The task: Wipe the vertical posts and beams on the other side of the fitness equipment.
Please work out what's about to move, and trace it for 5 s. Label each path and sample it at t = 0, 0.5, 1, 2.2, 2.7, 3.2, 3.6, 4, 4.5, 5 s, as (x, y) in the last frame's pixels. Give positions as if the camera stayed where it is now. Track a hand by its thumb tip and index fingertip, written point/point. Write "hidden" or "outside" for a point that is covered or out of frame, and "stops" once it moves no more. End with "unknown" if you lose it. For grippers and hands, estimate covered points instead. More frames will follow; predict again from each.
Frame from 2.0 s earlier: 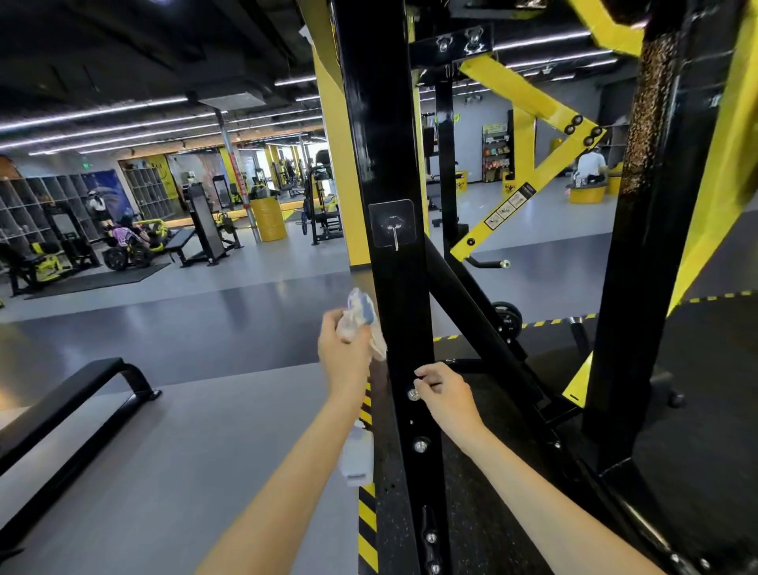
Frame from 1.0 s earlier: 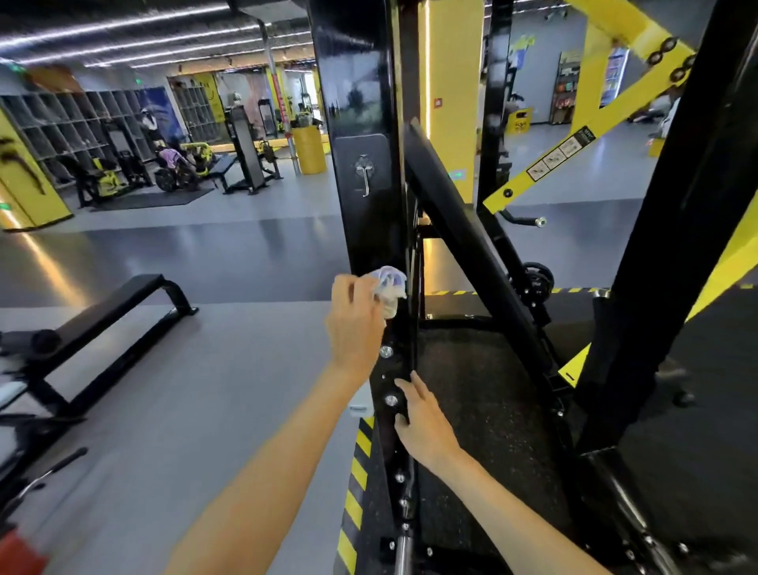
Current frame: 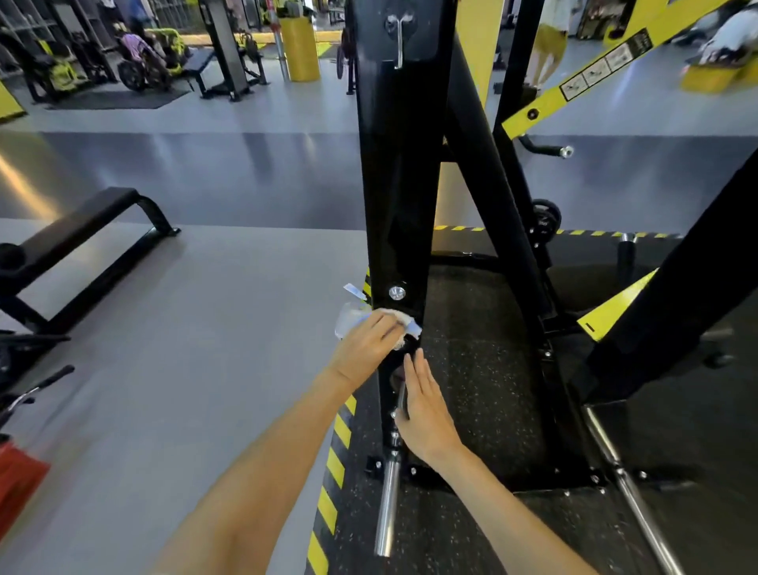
blue and white striped cloth: (397, 322) (404, 322) (396, 342) (425, 304) (393, 278) (406, 344) (379, 354) (391, 355) (402, 370) (394, 381)
left hand: (388, 331)/(397, 323) (406, 334)/(402, 327) (388, 347)/(388, 340) (416, 293)/(413, 296) (379, 291)/(387, 287) (388, 335)/(383, 328) (373, 362)/(379, 352) (389, 359)/(388, 350) (389, 370)/(395, 365) (380, 379)/(391, 376)
right hand: (398, 400)/(412, 350) (390, 402)/(411, 349) (382, 402)/(404, 351) unknown

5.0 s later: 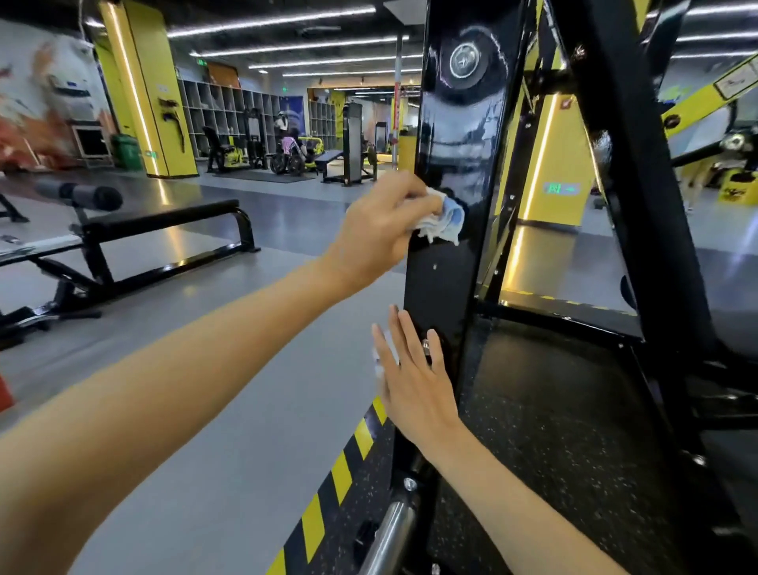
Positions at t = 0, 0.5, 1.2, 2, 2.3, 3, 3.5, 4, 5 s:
blue and white striped cloth: (441, 218) (447, 171) (437, 216) (450, 230) (457, 277) (405, 365) (455, 426) (433, 412) (396, 442)
left hand: (414, 203)/(437, 200) (417, 180)/(435, 164) (413, 226)/(433, 209) (420, 243)/(436, 227) (434, 278)/(449, 269) (398, 373)/(406, 359) (440, 422)/(452, 411) (411, 407)/(427, 402) (386, 448)/(394, 447)
right hand: (391, 374)/(386, 320) (406, 377)/(406, 330) (392, 392)/(411, 351) (401, 405)/(406, 367) (413, 450)/(411, 399) (413, 481)/(422, 429) (427, 495)/(437, 451) (420, 520)/(429, 480) outside/(434, 513)

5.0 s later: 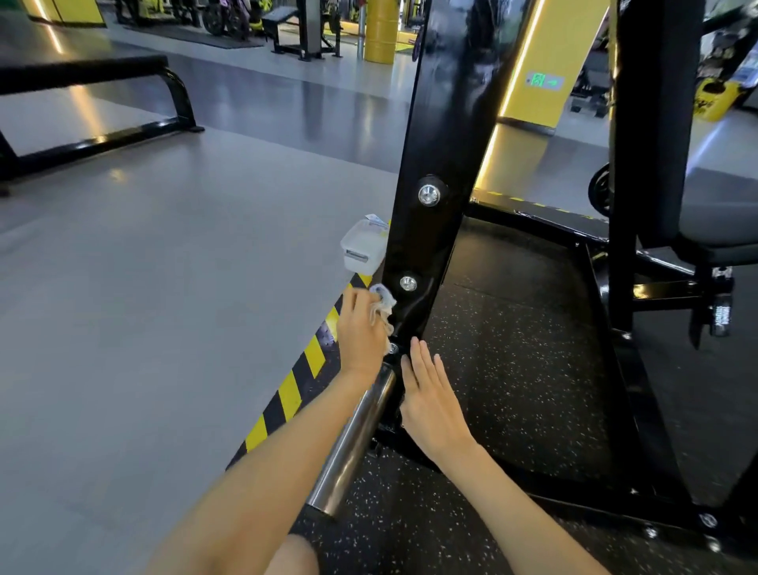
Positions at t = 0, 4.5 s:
blue and white striped cloth: (381, 303) (378, 405)
left hand: (371, 309)/(379, 308) (378, 404)/(374, 404)
right hand: (412, 415)/(414, 367) (364, 448)/(399, 415)

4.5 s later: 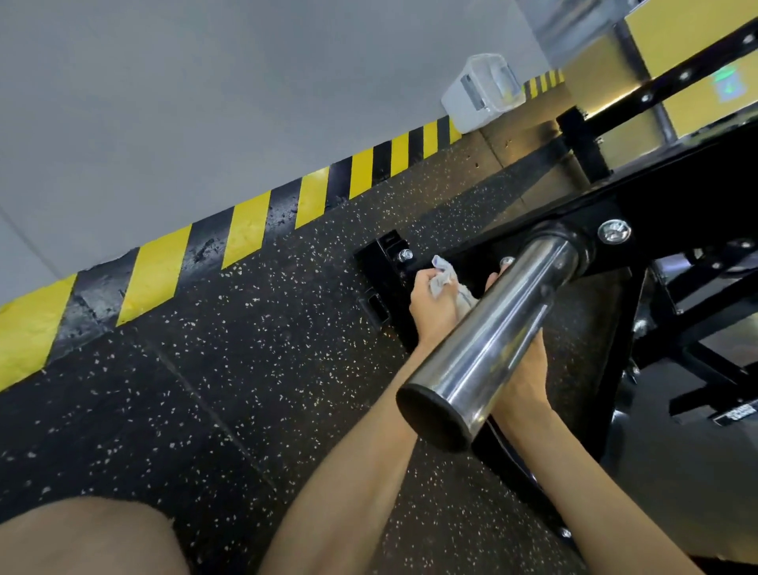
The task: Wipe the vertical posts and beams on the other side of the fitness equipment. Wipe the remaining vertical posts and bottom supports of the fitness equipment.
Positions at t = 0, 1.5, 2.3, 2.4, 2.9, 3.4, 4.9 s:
blue and white striped cloth: (449, 285) hidden hidden hidden hidden hidden outside

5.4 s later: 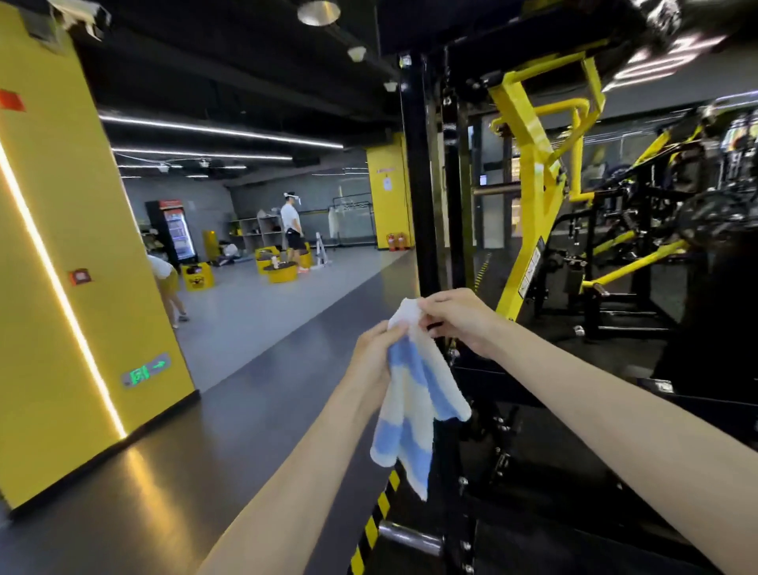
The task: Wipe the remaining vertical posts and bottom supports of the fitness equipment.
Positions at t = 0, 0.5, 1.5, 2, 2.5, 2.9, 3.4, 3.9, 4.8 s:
blue and white striped cloth: (412, 389) (388, 357) (402, 184) (401, 164) (411, 163) (410, 169) (412, 167) (414, 160) (420, 140)
left hand: (408, 327)/(414, 332) (393, 280)/(403, 283) (408, 96)/(406, 73) (429, 85)/(423, 65) (439, 79)/(427, 66) (405, 94)/(414, 79) (416, 92)/(424, 86) (436, 86)/(436, 54) (429, 97)/(411, 90)
right hand: (420, 304)/(415, 315) (408, 278)/(404, 286) (429, 135)/(442, 104) (413, 135)/(433, 95) (413, 134)/(432, 92) (413, 130)/(431, 94) (412, 129)/(431, 92) (413, 123)/(428, 93) (428, 144)/(439, 117)

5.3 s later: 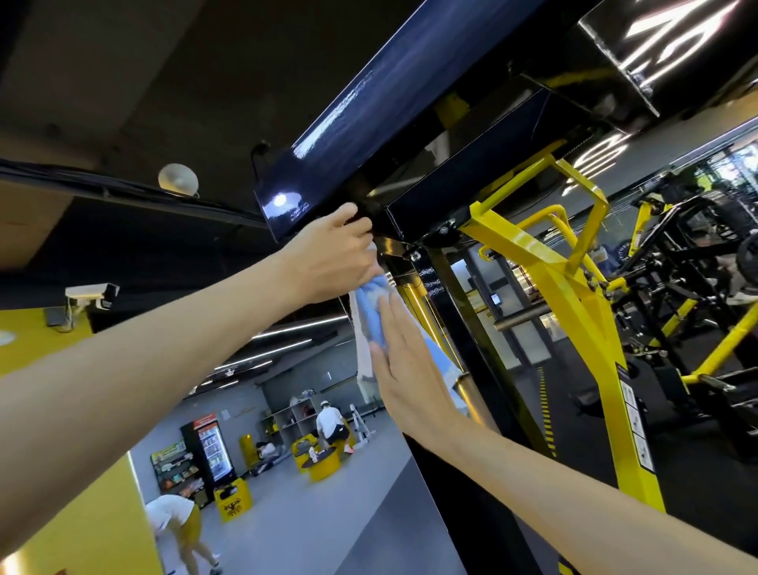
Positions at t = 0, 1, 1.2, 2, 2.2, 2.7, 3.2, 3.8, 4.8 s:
blue and white striped cloth: (374, 322) (471, 467) outside outside outside outside outside outside outside
left hand: (366, 260)/(351, 262) (419, 365)/(433, 396) (503, 527)/(510, 535) outside outside outside outside outside outside
right hand: (372, 336)/(385, 291) (518, 482)/(477, 444) outside outside outside outside outside outside outside

